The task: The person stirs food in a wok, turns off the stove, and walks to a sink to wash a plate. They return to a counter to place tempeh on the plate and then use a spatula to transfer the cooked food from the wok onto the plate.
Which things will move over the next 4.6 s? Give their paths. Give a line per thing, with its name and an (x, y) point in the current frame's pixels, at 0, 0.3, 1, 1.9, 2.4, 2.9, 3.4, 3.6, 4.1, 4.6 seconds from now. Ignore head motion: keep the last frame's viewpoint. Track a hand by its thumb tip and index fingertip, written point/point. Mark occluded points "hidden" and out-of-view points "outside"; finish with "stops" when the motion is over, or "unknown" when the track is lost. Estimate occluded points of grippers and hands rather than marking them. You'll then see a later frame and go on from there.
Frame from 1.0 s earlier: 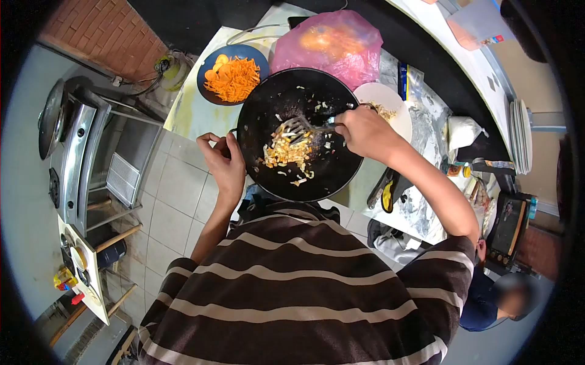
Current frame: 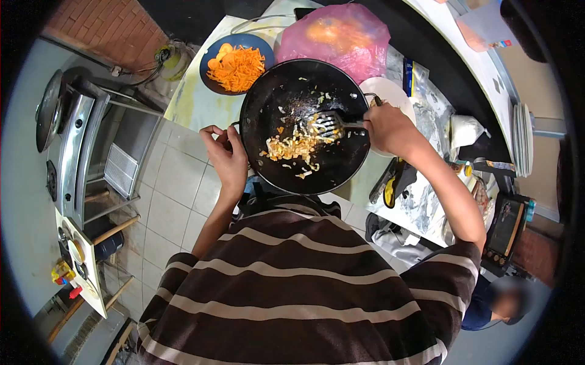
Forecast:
metal slotted spatula: (347, 125) (343, 144) (315, 142) (397, 144) (401, 141) (434, 145) (420, 135) (420, 136) (430, 131) (415, 123)
portion of stir-fried chopped food: (294, 146) (293, 148) (269, 124) (354, 113) (358, 111) (404, 111) (387, 115) stops
right hand: (371, 126)/(371, 125) (370, 134)/(372, 138) (338, 147)/(330, 147) (423, 159)/(414, 160) (430, 156)/(420, 157) (451, 165)/(444, 162) (427, 163)/(430, 151) (423, 168)/(429, 150) (436, 174)/(441, 152) (444, 155)/(438, 148)

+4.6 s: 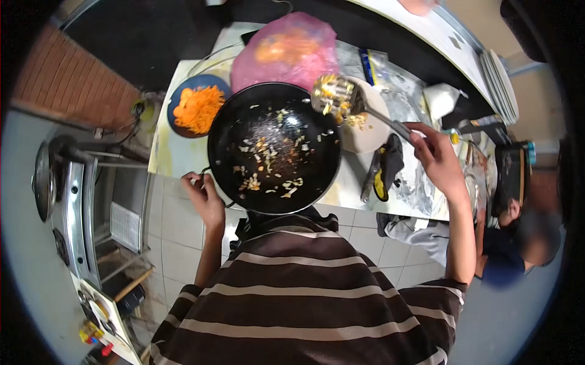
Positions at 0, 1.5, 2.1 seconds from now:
metal slotted spatula: (373, 112) (254, 128) (280, 111)
right hand: (412, 134)/(405, 129) (291, 118)/(274, 112) (319, 124)/(310, 109)

